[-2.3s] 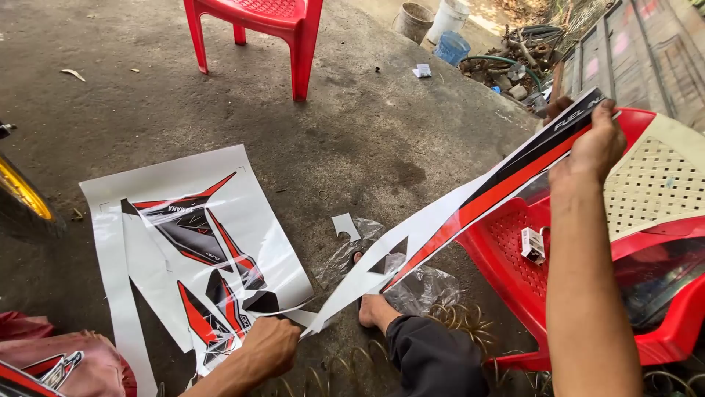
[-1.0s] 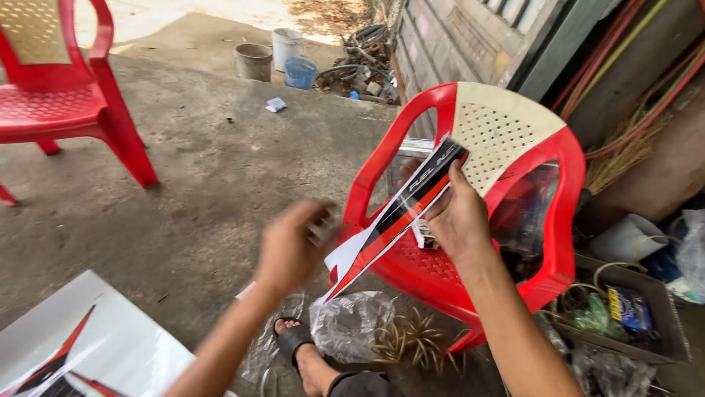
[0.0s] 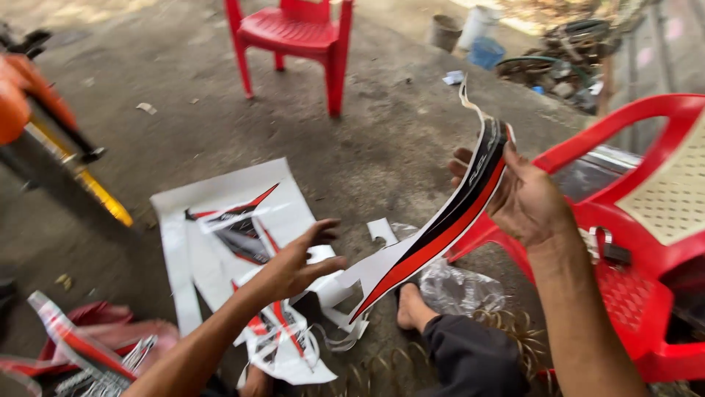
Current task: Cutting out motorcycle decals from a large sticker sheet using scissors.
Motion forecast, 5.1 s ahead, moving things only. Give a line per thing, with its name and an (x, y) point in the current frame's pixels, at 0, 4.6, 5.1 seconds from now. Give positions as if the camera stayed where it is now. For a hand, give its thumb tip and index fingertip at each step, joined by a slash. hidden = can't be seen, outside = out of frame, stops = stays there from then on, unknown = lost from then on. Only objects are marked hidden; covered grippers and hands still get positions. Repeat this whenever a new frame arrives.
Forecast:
long red and black Fuel Injection decal: (474, 192) (242, 271) (240, 278)
right hand: (509, 145)/(479, 135) (225, 352)/(232, 342) (222, 363)/(229, 354)

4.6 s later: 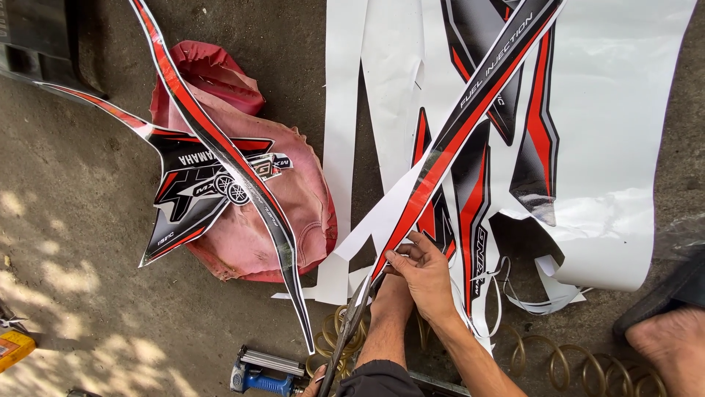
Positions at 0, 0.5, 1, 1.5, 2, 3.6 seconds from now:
long red and black Fuel Injection decal: (466, 114) (455, 124) (453, 125) (436, 130) (437, 132) (413, 156)
long tapered white offcut: (369, 226) (367, 230) (369, 232) (356, 241) (357, 242) (346, 282)
right hand: (389, 254)/(400, 234) (381, 266)/(391, 247) (381, 265)/(391, 246) (373, 276)/(378, 255) (380, 259)/(384, 240) (381, 247)/(381, 233)

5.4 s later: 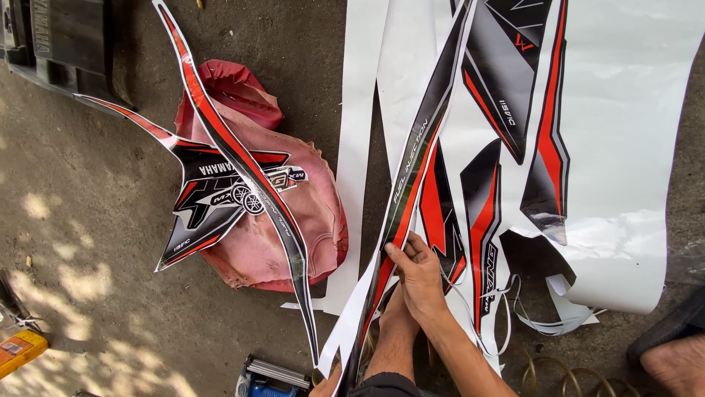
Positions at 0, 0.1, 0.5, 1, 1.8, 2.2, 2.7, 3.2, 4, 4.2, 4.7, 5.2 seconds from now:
long red and black Fuel Injection decal: (404, 198) (399, 210) (396, 218) (389, 229) (387, 228) (387, 233) (384, 237) (385, 232) (388, 240) (391, 243) (407, 243) (486, 224)
large black scissors: hidden hidden hidden (362, 320) (361, 312) (356, 319) (358, 313) (359, 308) (360, 302) (360, 301) (365, 263) (368, 236)
long tapered white offcut: (346, 325) (337, 330) (340, 339) (344, 327) (345, 324) (341, 320) (336, 309) (329, 313) (338, 294) (340, 293) (325, 265) (313, 242)
right hand: (387, 249)/(392, 232) (381, 258)/(387, 241) (380, 268)/(384, 247) (377, 259)/(382, 242) (381, 246)/(392, 227) (378, 259)/(387, 241) (372, 270)/(379, 251) (376, 238)/(382, 224) (373, 260)/(379, 242) (372, 266)/(376, 250) (397, 265)/(425, 236) (491, 304)/(513, 246)

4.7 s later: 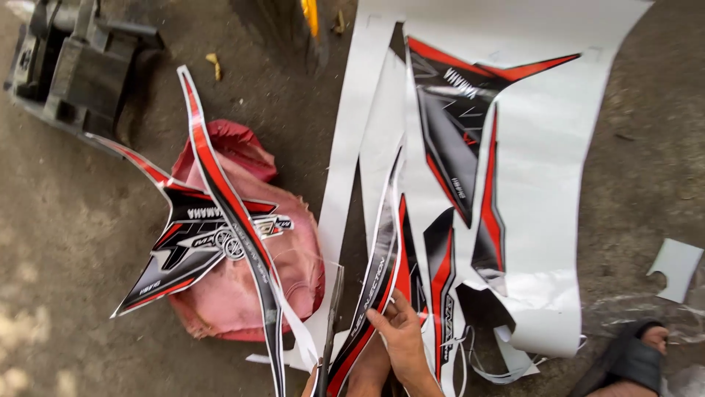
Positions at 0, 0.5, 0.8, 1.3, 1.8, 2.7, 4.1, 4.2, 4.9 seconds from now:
long red and black Fuel Injection decal: (373, 298) (443, 280) (498, 284) (247, 209) (223, 245) stops
large black scissors: (335, 314) (338, 289) (322, 303) stops
large white sticker sheet with decals: (468, 187) (468, 187) (468, 187) (468, 187) (468, 187) (454, 205) (473, 196) stops
long tapered white offcut: (293, 317) (282, 295) (313, 290) (297, 293) (351, 278) outside stops
bunch of curled white trimmings: (507, 369) (507, 369) (507, 369) (507, 369) (507, 369) (507, 369) outside outside outside
right hand: (369, 312)/(392, 288) (449, 339)/(465, 291) outside (181, 283)/(228, 240) (341, 345)/(353, 309) (417, 357)/(428, 331) (647, 362)/(638, 358) (648, 369)/(641, 365) (692, 314)/(657, 324)

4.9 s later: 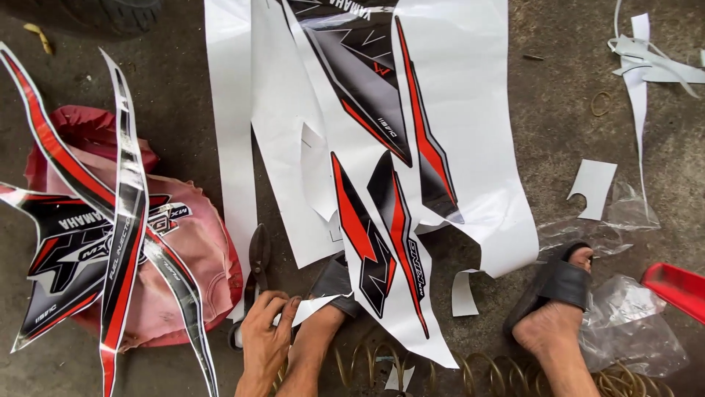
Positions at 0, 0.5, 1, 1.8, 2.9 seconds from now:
large white sticker sheet with decals: (380, 154) (380, 154) (380, 154) (380, 154) (376, 175)
left hand: (297, 301)/(293, 310) (331, 311)/(344, 287) (308, 293)/(309, 272) (322, 300)/(321, 276) (299, 319)/(287, 294)
right hand: (590, 245)/(562, 258) (337, 306)/(338, 274) (443, 269)/(456, 238) (605, 246)/(668, 240) (352, 308)/(357, 298)

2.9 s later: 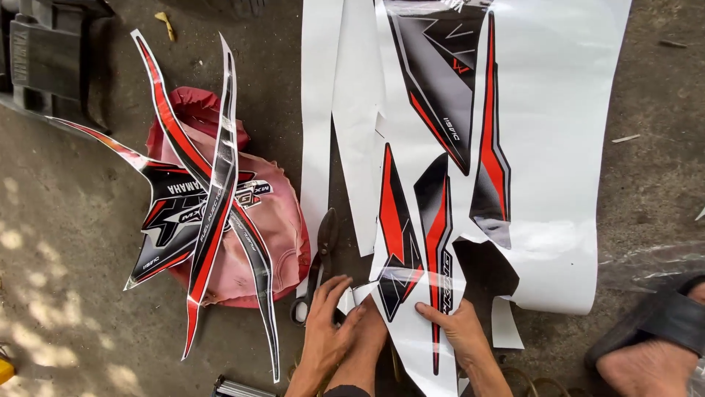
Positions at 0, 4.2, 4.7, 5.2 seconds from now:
large black scissors: (319, 265) hidden hidden (331, 338)
large white sticker sheet with decals: (457, 171) (451, 110) (457, 118) (456, 138)
small printed logo sticker: (359, 296) hidden hidden (323, 335)
right hand: (416, 306)/(420, 296) (432, 267)/(432, 259) (423, 256)/(425, 250) (420, 266)/(422, 260)

